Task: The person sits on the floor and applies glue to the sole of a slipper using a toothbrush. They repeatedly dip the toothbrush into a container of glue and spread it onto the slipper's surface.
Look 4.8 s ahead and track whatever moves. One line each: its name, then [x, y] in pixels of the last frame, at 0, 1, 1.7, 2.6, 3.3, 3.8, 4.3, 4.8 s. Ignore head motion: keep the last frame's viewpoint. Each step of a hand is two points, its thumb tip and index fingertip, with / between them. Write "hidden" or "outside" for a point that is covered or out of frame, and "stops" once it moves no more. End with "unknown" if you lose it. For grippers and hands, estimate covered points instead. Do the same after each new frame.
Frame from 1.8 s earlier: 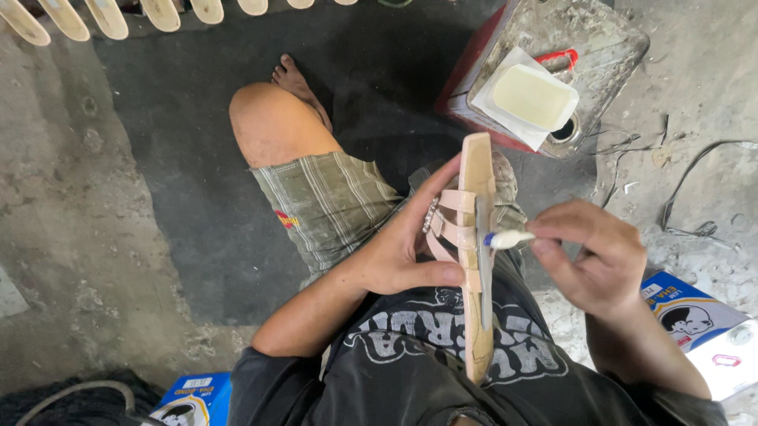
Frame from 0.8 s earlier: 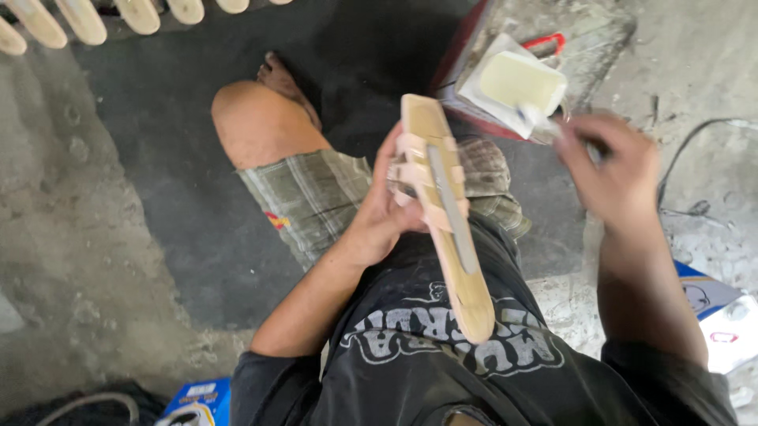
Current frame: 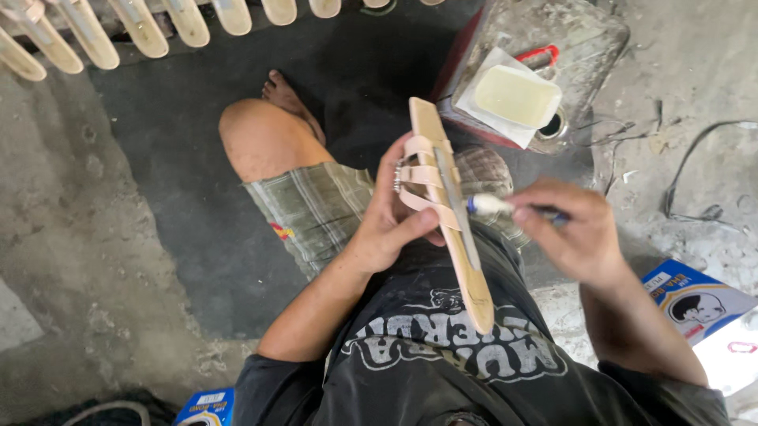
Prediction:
blue and white toothbrush: [516, 209] [506, 230] [510, 258] [550, 216] [557, 102] [549, 158] [486, 207] [481, 241]
pink strappy slipper with buckle: [450, 213] [446, 209] [444, 208] [471, 161] [383, 140] [413, 192] [442, 211] [431, 184]
left hand: [435, 216]/[409, 136] [440, 218]/[407, 136] [432, 210]/[399, 133] [448, 188]/[429, 132] [385, 179]/[368, 124] [430, 193]/[403, 165] [448, 217]/[433, 222] [438, 190]/[421, 186]
right hand: [517, 214]/[510, 201] [514, 231]/[512, 218] [516, 260]/[515, 248] [514, 196]/[537, 190] [548, 107]/[541, 95] [561, 173]/[555, 155] [490, 214]/[490, 203] [482, 246]/[483, 233]

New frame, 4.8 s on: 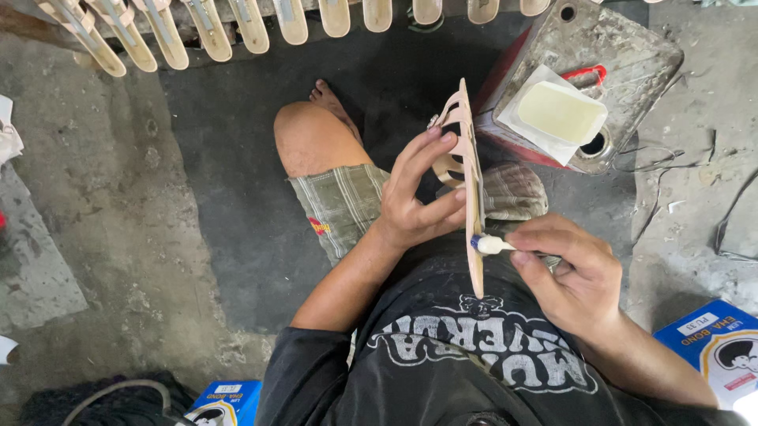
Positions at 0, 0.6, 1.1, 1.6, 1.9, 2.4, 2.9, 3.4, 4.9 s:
blue and white toothbrush: [516, 247] [522, 238] [507, 246] [525, 218] [525, 214] [572, 138] [563, 167] [563, 201] [603, 174]
pink strappy slipper with buckle: [470, 187] [477, 191] [478, 192] [496, 200] [497, 196] [495, 206] [494, 212] [494, 210] [445, 161]
left hand: [476, 195]/[461, 187] [476, 197]/[466, 179] [492, 223]/[469, 170] [489, 237]/[492, 177] [486, 237]/[489, 171] [462, 240]/[493, 171] [468, 243]/[495, 162] [467, 240]/[492, 155] [422, 166]/[443, 171]
right hand: [516, 252]/[519, 239] [525, 246]/[525, 233] [515, 248]/[515, 239] [530, 219]/[533, 211] [529, 216]/[532, 208] [573, 145]/[584, 131] [575, 169]/[578, 159] [568, 200]/[565, 188] [608, 182]/[603, 169]

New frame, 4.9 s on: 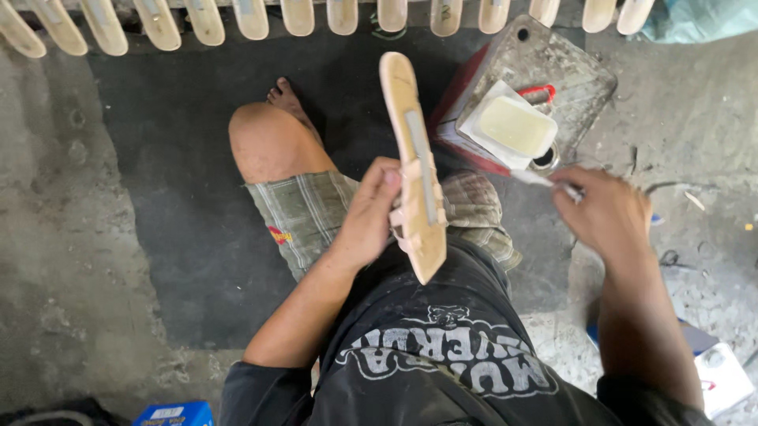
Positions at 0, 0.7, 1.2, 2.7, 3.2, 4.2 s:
blue and white toothbrush: [554, 185] [499, 217] [497, 214] [533, 189] [493, 225] [495, 244]
pink strappy slipper with buckle: [415, 168] [452, 189] [448, 189] [442, 165] [453, 167] [455, 173]
left hand: [392, 172]/[412, 178] [436, 205]/[453, 199] [434, 206]/[449, 200] [426, 210]/[430, 197] [444, 228]/[448, 211] [442, 234]/[449, 218]
right hand: [559, 192]/[554, 180] [495, 217]/[500, 211] [499, 218]/[500, 207] [535, 200]/[534, 184] [493, 227]/[499, 220] [494, 244]/[500, 237]

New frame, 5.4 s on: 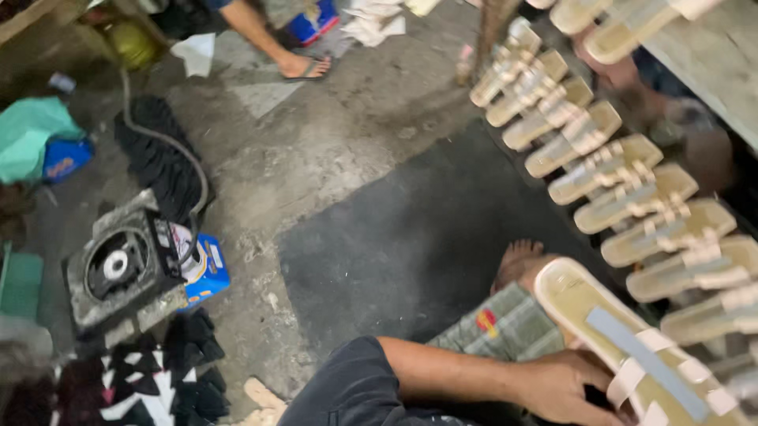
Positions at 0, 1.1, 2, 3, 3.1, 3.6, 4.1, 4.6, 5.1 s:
blue and white toothbrush: hidden hidden [735, 404] outside outside outside outside outside outside
pink strappy slipper with buckle: [640, 355] [623, 307] [604, 372] [734, 96] outside outside outside stops
left hand: outside/[629, 419] [545, 363]/[567, 351] [545, 377]/[621, 317] [692, 152]/[669, 43] [747, 91]/outside outside outside outside [610, 424]/[628, 400]
right hand: [653, 356]/[633, 352] [632, 359]/[623, 362] [634, 379]/[634, 385] outside outside outside outside outside outside

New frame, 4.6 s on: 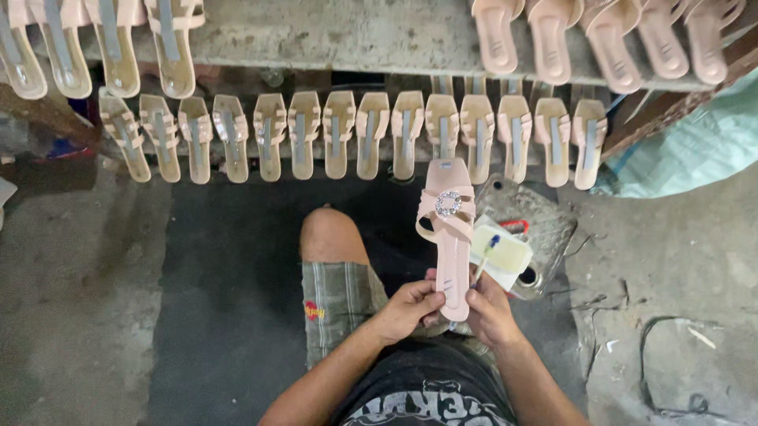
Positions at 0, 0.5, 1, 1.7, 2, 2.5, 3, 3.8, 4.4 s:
blue and white toothbrush: [482, 265] [481, 321] [518, 262] [471, 325] [469, 322] [467, 343] [471, 332] [471, 348] [472, 339]
pink strappy slipper with buckle: [450, 234] [416, 293] [399, 315] [434, 280] [428, 275] [425, 281] [437, 295] [444, 315] [441, 316]
left hand: [446, 293]/[456, 297] [399, 283]/[405, 250] [357, 284]/[390, 271] [441, 326]/[418, 284] [438, 328]/[430, 311] [438, 330]/[420, 308] [447, 346]/[427, 308] [448, 380]/[427, 297] [445, 379]/[426, 287]
right hand: [472, 291]/[454, 263] [455, 347]/[468, 318] [517, 270]/[512, 259] [478, 332]/[473, 319] [475, 326]/[474, 315] [468, 343]/[466, 332] [473, 334]/[470, 324] [476, 348]/[476, 338] [477, 340]/[476, 331]

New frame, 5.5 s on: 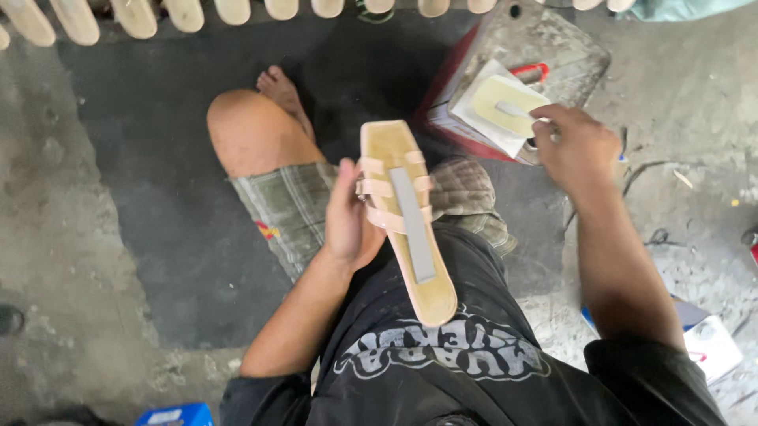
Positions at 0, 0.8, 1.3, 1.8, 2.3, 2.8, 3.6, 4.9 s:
blue and white toothbrush: [542, 121] [486, 200] [493, 198] [493, 213] [492, 219] [467, 265] [538, 123] [493, 216]
pink strappy slipper with buckle: [406, 220] [453, 232] [457, 236] [455, 237] [455, 236] [430, 247] [426, 232] [461, 236]
left hand: [349, 164]/[404, 155] [425, 200]/[437, 187] [433, 206]/[445, 192] [431, 206]/[443, 189] [429, 206]/[441, 191] [382, 203]/[410, 189] [391, 194]/[398, 145] [440, 205]/[431, 147]
right hand: [538, 128]/[537, 116] [490, 209]/[492, 196] [501, 199]/[504, 193] [495, 212]/[499, 204] [492, 218]/[497, 211] [476, 262]/[479, 259] [533, 125]/[530, 119] [503, 218]/[503, 209]

